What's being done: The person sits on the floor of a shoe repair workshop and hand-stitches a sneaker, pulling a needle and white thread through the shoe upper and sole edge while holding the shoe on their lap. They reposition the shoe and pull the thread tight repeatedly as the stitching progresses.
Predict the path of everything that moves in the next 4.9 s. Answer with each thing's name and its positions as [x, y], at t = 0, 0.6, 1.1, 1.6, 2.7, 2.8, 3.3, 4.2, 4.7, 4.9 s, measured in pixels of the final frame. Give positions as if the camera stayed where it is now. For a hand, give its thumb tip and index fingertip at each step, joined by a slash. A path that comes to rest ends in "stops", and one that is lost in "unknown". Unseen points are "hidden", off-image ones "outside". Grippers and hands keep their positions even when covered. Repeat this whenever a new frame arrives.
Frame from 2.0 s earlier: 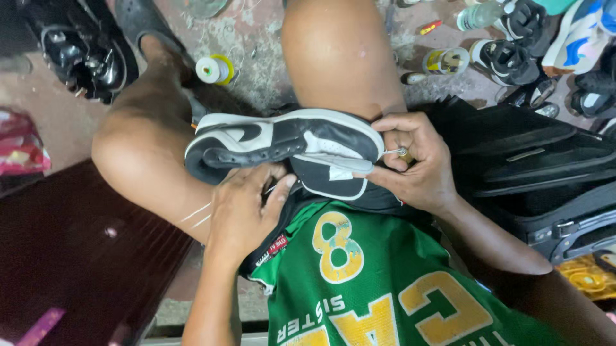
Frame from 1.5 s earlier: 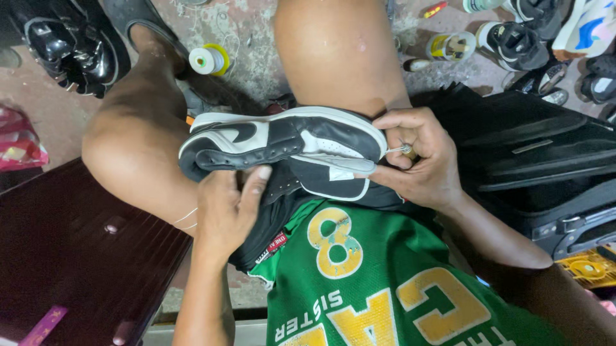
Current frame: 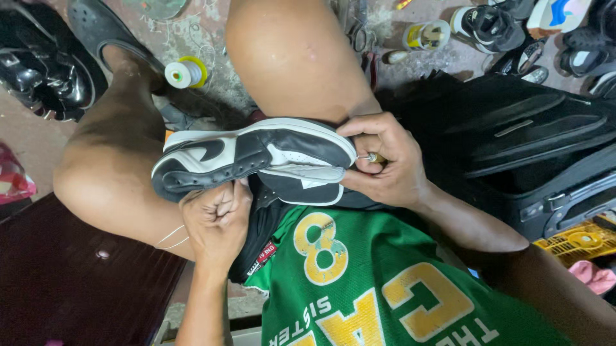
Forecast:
black and white sneaker: [255, 159] [255, 160] [250, 157] [249, 159] [246, 176] [245, 177] [246, 170] [250, 160] [245, 154] [252, 150]
stitching awl: [374, 158] [377, 160] [358, 177] [389, 107] [382, 205] [381, 206] [369, 197] [368, 154] [397, 147] [392, 137]
white thread: [173, 237] [175, 232] [177, 229] [166, 236] [341, 127] [341, 126] [343, 110] [208, 199] [206, 208] [187, 202]
left hand: [240, 178]/[224, 210] [249, 178]/[251, 181] [255, 178]/[252, 178] [237, 178]/[241, 167] [261, 199]/[259, 161] [260, 199]/[257, 161] [275, 188]/[265, 157] [317, 190]/[313, 151] [138, 236]/[155, 243] [104, 279]/[107, 287]
right hand: [333, 178]/[346, 127] [352, 189]/[352, 134] [329, 169]/[350, 172] [368, 122]/[373, 138] [355, 203]/[330, 187] [352, 204]/[327, 188] [365, 191]/[337, 172] [372, 164]/[373, 157] [367, 148]/[371, 143] [373, 142]/[372, 140]

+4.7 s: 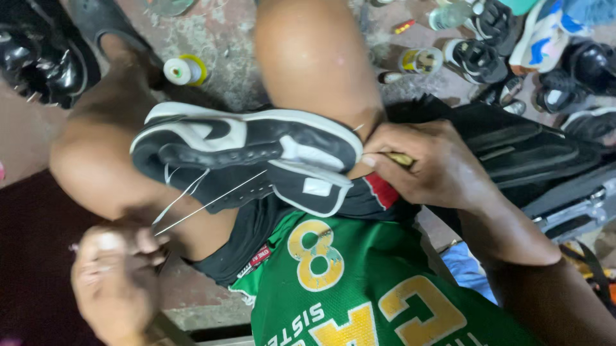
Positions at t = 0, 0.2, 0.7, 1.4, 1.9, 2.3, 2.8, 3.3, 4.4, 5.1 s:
black and white sneaker: [247, 154] [253, 151] [268, 143] [266, 148] [233, 155] [238, 148] [248, 136] [237, 145] [257, 129] [232, 131]
stitching awl: [397, 159] [392, 150] [407, 143] [414, 172] [379, 181] [382, 165] [386, 144] [390, 122] [413, 132] [406, 146]
white thread: [197, 207] [178, 199] [203, 207] [237, 205] [165, 212] [142, 188] [254, 160] [362, 132] [352, 127] [318, 134]
left hand: [125, 229]/[142, 238] [81, 274]/[83, 283] [143, 242]/[135, 240] [184, 244]/[177, 240] [253, 163]/[251, 168] [262, 164]/[266, 156] [263, 156]/[271, 149] [251, 157]/[252, 148] [348, 136]/[346, 124] [319, 131]/[327, 82]
right hand: [368, 157]/[372, 153] [373, 153]/[372, 151] [383, 147]/[382, 142] [388, 172]/[381, 163] [362, 179]/[359, 169] [357, 167]/[355, 159] [365, 137]/[364, 128] [367, 134]/[418, 118] [371, 145]/[378, 117] [400, 146]/[411, 108]

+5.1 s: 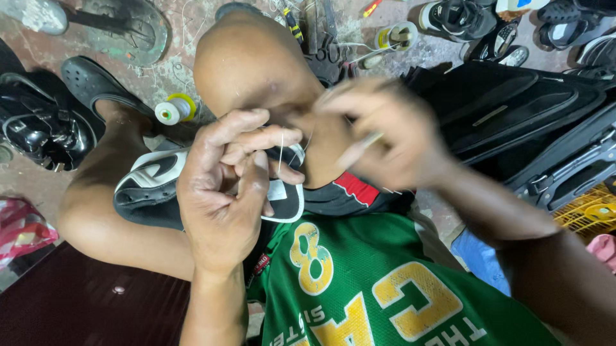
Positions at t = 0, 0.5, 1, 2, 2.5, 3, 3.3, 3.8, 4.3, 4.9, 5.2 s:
black and white sneaker: [178, 185] [195, 179] [186, 182] [209, 174] [213, 174] [214, 169] [214, 172] [216, 172] [206, 170] [207, 171] [214, 176]
stitching awl: [361, 149] [351, 151] [344, 149] [330, 143] [328, 137] [330, 138] [348, 145] [348, 148] [299, 160] [311, 88] [367, 95]
white thread: [281, 154] [194, 211] [313, 165] [188, 206] [172, 222] [127, 268] [131, 263] [131, 261] [134, 255] [120, 266] [144, 245]
left hand: [265, 159]/[256, 116] [340, 174]/[303, 101] [342, 179]/[287, 94] [164, 236]/[166, 268] [138, 262]/[133, 251] [214, 197]/[200, 220] [215, 197]/[193, 228] [198, 202]/[202, 197] [223, 187]/[227, 188] [214, 189]/[217, 172] [269, 181]/[253, 154]
right hand: [356, 149]/[355, 113] [329, 160]/[332, 148] unknown

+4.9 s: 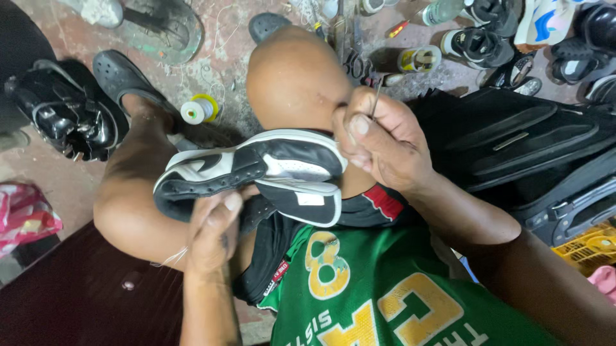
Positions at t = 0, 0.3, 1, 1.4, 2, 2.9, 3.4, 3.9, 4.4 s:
black and white sneaker: [250, 173] [255, 179] [249, 190] [247, 194] [254, 188] [259, 182] [270, 166] [278, 162] [274, 166]
stitching awl: [374, 104] [423, 115] [358, 214] [359, 215] [363, 171] [395, 156] [401, 139] [410, 136] [413, 138]
white thread: [173, 258] [195, 239] [182, 250] [183, 255] [198, 246] [213, 231] [222, 221] [208, 237] [221, 232]
left hand: [255, 191]/[258, 175] [307, 187]/[293, 160] [281, 209]/[263, 169] [286, 208]/[270, 178] [313, 205]/[306, 174] [151, 278]/[169, 286] [222, 237]/[206, 230] [207, 262]/[182, 255] [158, 285]/[145, 289]
right hand: [362, 123]/[361, 141] [418, 103]/[390, 107] [367, 213]/[344, 200] [365, 216]/[340, 198] [389, 185]/[367, 166] [370, 160]/[368, 155] [383, 145]/[378, 139] [386, 143]/[382, 139] [390, 150]/[388, 144]

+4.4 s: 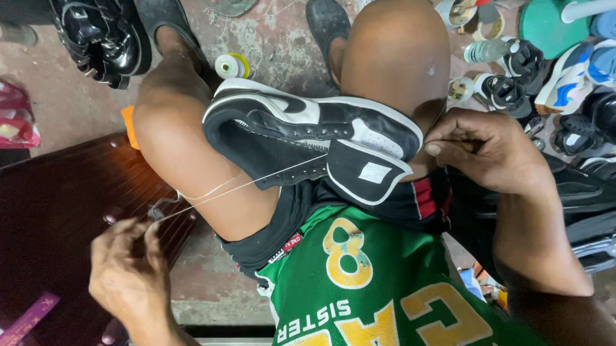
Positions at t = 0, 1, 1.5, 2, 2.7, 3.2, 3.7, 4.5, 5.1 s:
black and white sneaker: [313, 136] [298, 133] [308, 125] [361, 134] [301, 134] [289, 136] [303, 134] [293, 139] [347, 133]
stitching awl: [462, 146] [426, 149] hidden hidden hidden hidden hidden [443, 155] [451, 164]
white thread: [236, 187] [213, 199] [370, 100] [362, 102] [352, 105] [352, 107] [416, 111] [414, 154] [448, 152]
left hand: [157, 221]/[143, 221] [283, 154]/[273, 159] [288, 135]/[277, 140] unknown
right hand: [434, 152]/[435, 145] [436, 159]/[429, 144] [426, 173]/[413, 133] [412, 169]/[407, 142] [418, 170]/[414, 149] [412, 175]/[402, 149] [431, 173]/[438, 147] [444, 160]/[474, 153] [455, 176]/[475, 168]

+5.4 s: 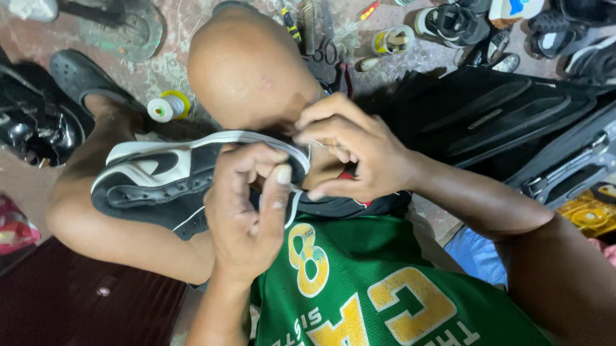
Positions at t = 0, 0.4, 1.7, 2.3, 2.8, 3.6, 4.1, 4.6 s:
black and white sneaker: [197, 181] [193, 180] [188, 182] [182, 181] [195, 181] [190, 184] stops
stitching awl: [345, 151] [344, 148] hidden hidden [368, 142] [330, 155] [339, 160] [312, 154]
white thread: [310, 151] [328, 151] [336, 117] [321, 171] [324, 152] [143, 244] [313, 161] [130, 233]
left hand: [283, 168]/[277, 155] [318, 176]/[307, 145] [340, 190]/[297, 108] [340, 174]/[281, 95] [197, 218]/[187, 211] [50, 301]/[66, 331] [217, 198]/[212, 193] [95, 258]/[112, 270]
right hand: [315, 198]/[306, 147] [334, 176]/[334, 150] [427, 46]/[426, 43] [381, 121]/[370, 104] [359, 162]/[345, 123] [296, 173]/[306, 128] [320, 197]/[313, 116] [290, 198]/[285, 129]

